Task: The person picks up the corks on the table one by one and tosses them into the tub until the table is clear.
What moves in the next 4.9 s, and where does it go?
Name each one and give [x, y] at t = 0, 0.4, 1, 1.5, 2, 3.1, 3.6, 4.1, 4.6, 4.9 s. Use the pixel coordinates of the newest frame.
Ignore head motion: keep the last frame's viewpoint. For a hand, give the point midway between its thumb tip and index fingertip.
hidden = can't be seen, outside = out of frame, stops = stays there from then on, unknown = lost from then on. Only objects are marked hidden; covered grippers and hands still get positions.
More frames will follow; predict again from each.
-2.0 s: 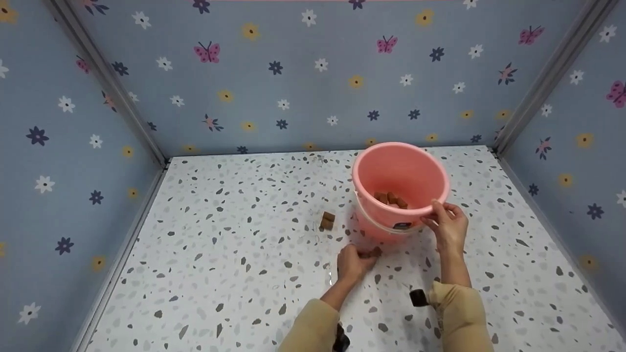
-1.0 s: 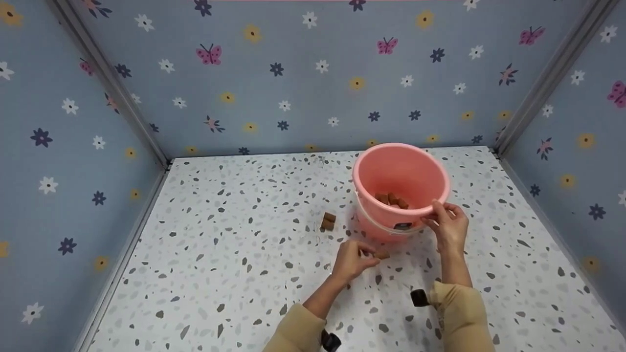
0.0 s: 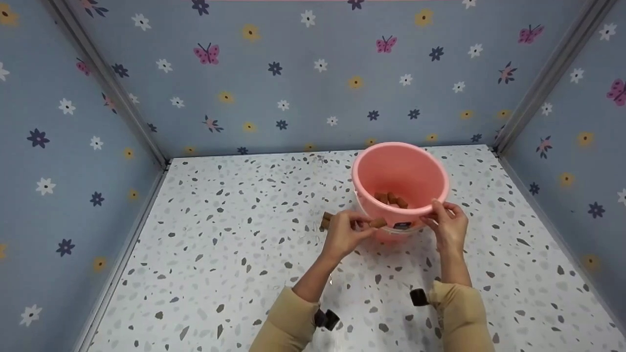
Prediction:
brown cork: [378, 223] [386, 202] [388, 187] hidden hidden hidden hidden hidden hidden hidden
left hand: [368, 221] [375, 202] [379, 185] [377, 181] [371, 175] [335, 184] [328, 198] [323, 210] [319, 218] [320, 220]

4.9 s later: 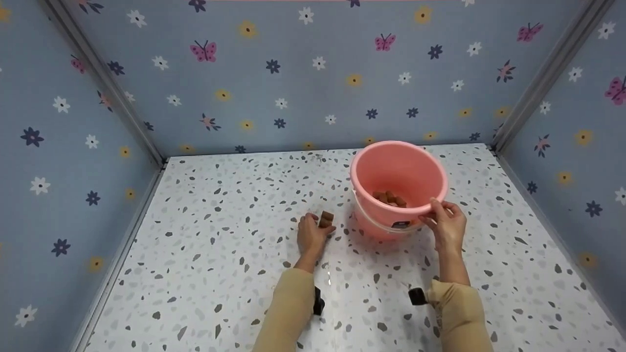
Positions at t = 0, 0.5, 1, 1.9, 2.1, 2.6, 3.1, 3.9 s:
brown cork: [325, 224] [324, 223] [323, 222] [319, 218] [319, 216] [322, 205] [334, 195] [366, 183]
left hand: [319, 219] [319, 220] [318, 220] [315, 218] [315, 215] [317, 203] [328, 192] [361, 179]

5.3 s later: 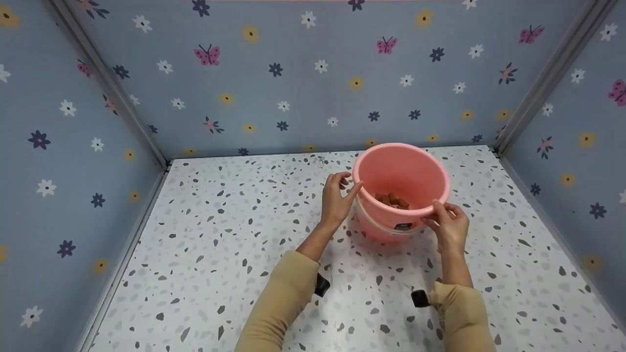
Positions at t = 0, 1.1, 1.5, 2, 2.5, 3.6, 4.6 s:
brown cork: [330, 218] [330, 218] [330, 218] [329, 217] [330, 217] [326, 209] [337, 171]
left hand: [350, 174] [322, 197] [322, 206] [323, 211] [322, 212] [317, 206] [329, 170]

